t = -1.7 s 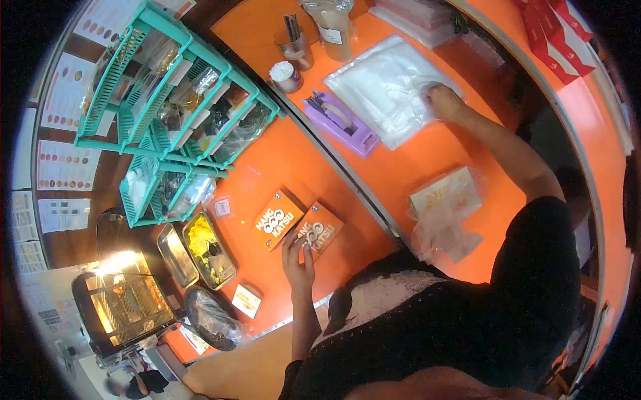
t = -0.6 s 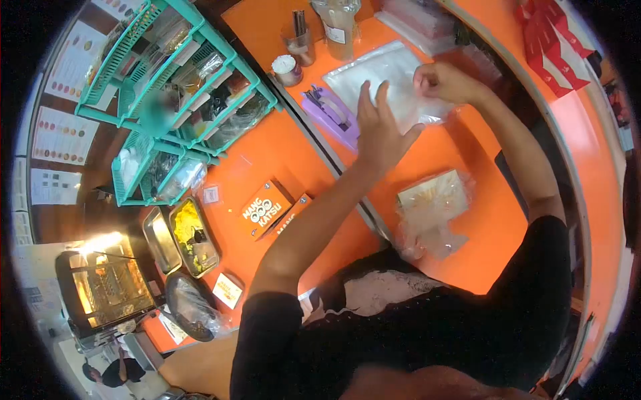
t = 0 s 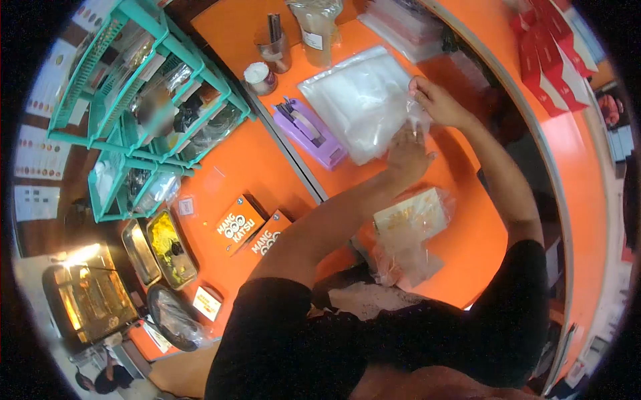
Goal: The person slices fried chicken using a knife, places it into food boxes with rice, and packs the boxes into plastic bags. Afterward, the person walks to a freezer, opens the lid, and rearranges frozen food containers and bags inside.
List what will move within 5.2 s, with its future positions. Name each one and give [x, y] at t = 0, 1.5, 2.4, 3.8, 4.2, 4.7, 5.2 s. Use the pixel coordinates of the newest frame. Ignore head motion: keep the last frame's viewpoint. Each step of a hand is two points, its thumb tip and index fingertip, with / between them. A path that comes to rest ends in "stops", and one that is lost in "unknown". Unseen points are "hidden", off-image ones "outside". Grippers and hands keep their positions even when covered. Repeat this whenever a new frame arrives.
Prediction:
large clear plastic bag: [381, 112] [245, 359] [211, 367] [193, 366] [182, 361] [194, 353] [175, 351]
left hand: [433, 153]/[414, 125] [196, 382]/[193, 378] [78, 369]/[73, 362] [159, 378]/[158, 376] [151, 377]/[147, 374] [157, 383]/[158, 383] [166, 385]/[165, 382]
right hand: [409, 95]/[410, 97] [200, 364]/[196, 361] [182, 378]/[182, 377] [166, 371]/[171, 363] [167, 375]/[171, 370] [196, 359]/[192, 355] [151, 374]/[161, 381]

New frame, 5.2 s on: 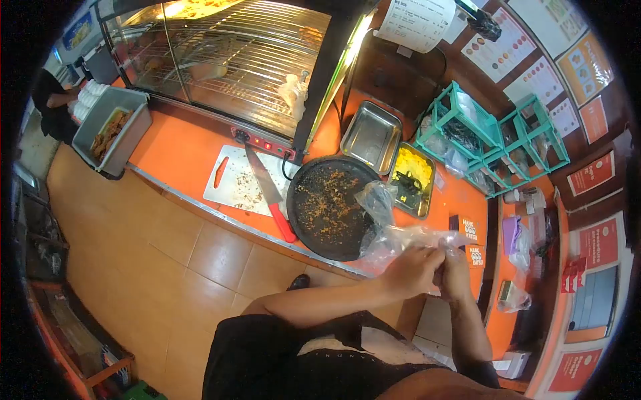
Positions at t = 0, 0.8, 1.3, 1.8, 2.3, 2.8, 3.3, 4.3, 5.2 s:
large clear plastic bag: [409, 246] [421, 297] [437, 282] [435, 272] [442, 261] [442, 261] [442, 261] [446, 264] [463, 262]
small clear plastic packet: hidden hidden [472, 110] [472, 110] [473, 109] [528, 129] [525, 178] [436, 267] hidden
left hand: [437, 271]/[438, 266] [422, 320]/[425, 311] [424, 277]/[421, 274] [447, 279]/[447, 265] [464, 270]/[453, 259] [527, 140]/[525, 132] [519, 169]/[522, 161] [474, 263]/[479, 253] [467, 265]/[460, 253]
right hand: [445, 240]/[442, 260] [424, 285]/[423, 279] [454, 306]/[446, 299] [494, 234]/[489, 233] [479, 96]/[478, 95] [527, 110]/[518, 112] [531, 163]/[523, 168] [440, 270]/[436, 263] [477, 267]/[476, 248]

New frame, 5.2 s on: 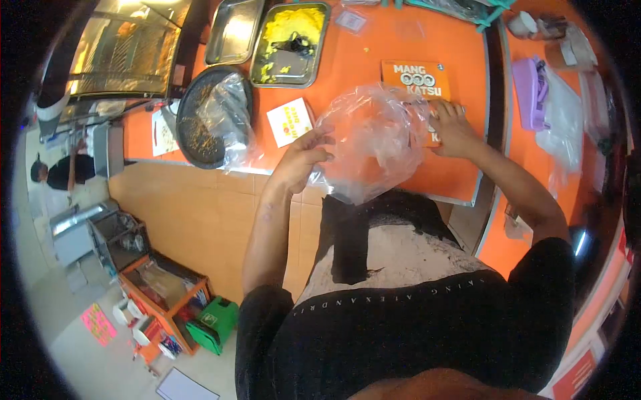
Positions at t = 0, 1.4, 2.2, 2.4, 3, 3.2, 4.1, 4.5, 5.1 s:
large clear plastic bag: [371, 142] [354, 147] [379, 151] [373, 153] [334, 165] [338, 158] [330, 170] [329, 175] [350, 194]
orange Mang Katsu box: [427, 122] [362, 136] [375, 175] stops
orange Mang Katsu box: [416, 80] [416, 80] [416, 80] [408, 79] [376, 139] [367, 157] [370, 144] [371, 139] [384, 154]
left hand: [328, 156]/[331, 132] [317, 176]/[269, 154] [321, 182]/[297, 159] [318, 176]/[285, 151] [308, 169]/[299, 158] [300, 173]/[289, 158] [305, 188]/[297, 171] [286, 183]/[275, 167] [287, 203]/[279, 170]
right hand: [438, 149]/[422, 112] [378, 161]/[344, 135] [413, 112]/[393, 93] [416, 92]/[398, 60] [351, 189]/[369, 129] [368, 190]/[356, 160] [358, 180]/[337, 151] [359, 188]/[354, 133] [410, 231]/[417, 226]

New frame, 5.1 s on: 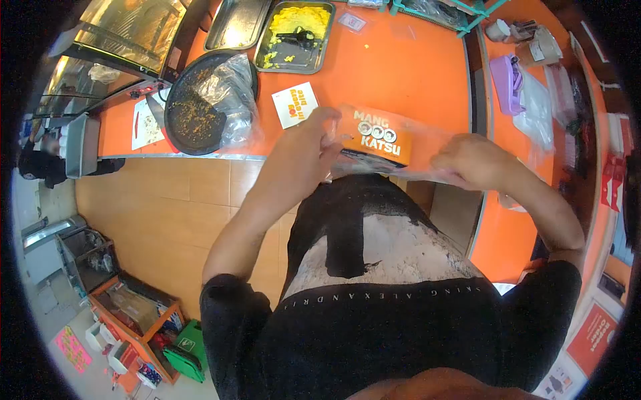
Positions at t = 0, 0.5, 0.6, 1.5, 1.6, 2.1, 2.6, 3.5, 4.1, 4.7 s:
large clear plastic bag: [389, 145] [431, 133] [431, 133] [413, 137] [416, 131] [424, 150] [460, 146] [338, 142] [311, 109] [298, 99]
small white nugget box: [295, 105] [295, 105] [295, 105] [299, 102] [313, 99] [435, 136] [401, 142] [382, 95] stops
left hand: [336, 144]/[332, 108] [354, 135]/[332, 62] [360, 174]/[333, 99] [316, 125]/[298, 86] [342, 123]/[320, 67] [441, 123]/[471, 137] [416, 148]/[431, 156] [320, 141]/[307, 116] [295, 97]/[298, 88] [335, 106]/[344, 106]
right hand: [446, 176]/[453, 171] [482, 188]/[471, 151] [465, 181]/[457, 136] [456, 141]/[444, 127] [454, 134]/[433, 111] [473, 137]/[473, 121] [482, 148]/[484, 140] [457, 79]/[464, 81] [383, 102]/[383, 104] [340, 114]/[355, 85]

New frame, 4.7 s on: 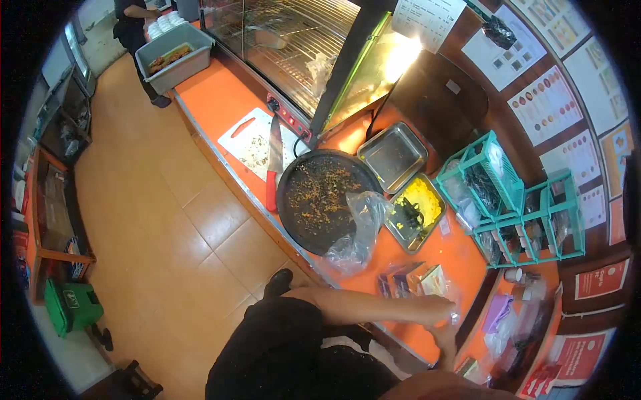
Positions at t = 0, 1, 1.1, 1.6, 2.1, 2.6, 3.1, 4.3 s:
large clear plastic bag: [419, 286] [413, 285] [414, 285] [412, 293] [405, 300] [410, 299] [422, 290] [422, 290]
small white nugget box: [434, 283] [434, 283] [434, 283] [434, 283] [422, 300] [427, 293] [439, 267] [284, 169]
left hand: [443, 312]/[442, 311] [439, 310]/[442, 305] [439, 310]/[442, 304] [448, 284]/[442, 278] [442, 282]/[441, 272] [434, 285]/[439, 273] [431, 300]/[434, 254] [203, 133]/[249, 124]
right hand: [439, 315]/[451, 301] [421, 294]/[433, 285] [421, 296]/[432, 287] [443, 319]/[450, 315] [415, 302]/[426, 285] [417, 303]/[442, 283] [430, 312]/[459, 265] [352, 133]/[341, 124]

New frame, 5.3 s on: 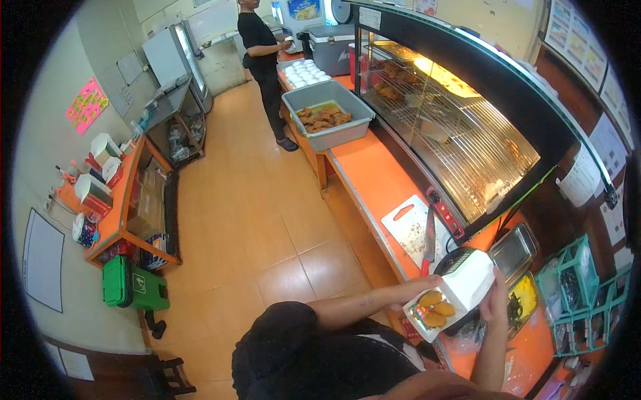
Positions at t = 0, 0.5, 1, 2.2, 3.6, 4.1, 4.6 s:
small white nugget box: [439, 304] [426, 288] [396, 239] [366, 267] [191, 145] [178, 112] [188, 85]
left hand: [441, 280]/[452, 288] [421, 257]/[434, 267] [376, 215]/[399, 216] [356, 256]/[366, 247] [176, 148]/[185, 146] [168, 113]/[175, 112] [181, 85]/[187, 85]
right hand: [498, 267]/[484, 263] [484, 274]/[471, 274] [430, 346]/[424, 348] [395, 332]/[394, 336] [243, 153]/[244, 155] [256, 153]/[258, 154] [220, 99]/[222, 103]

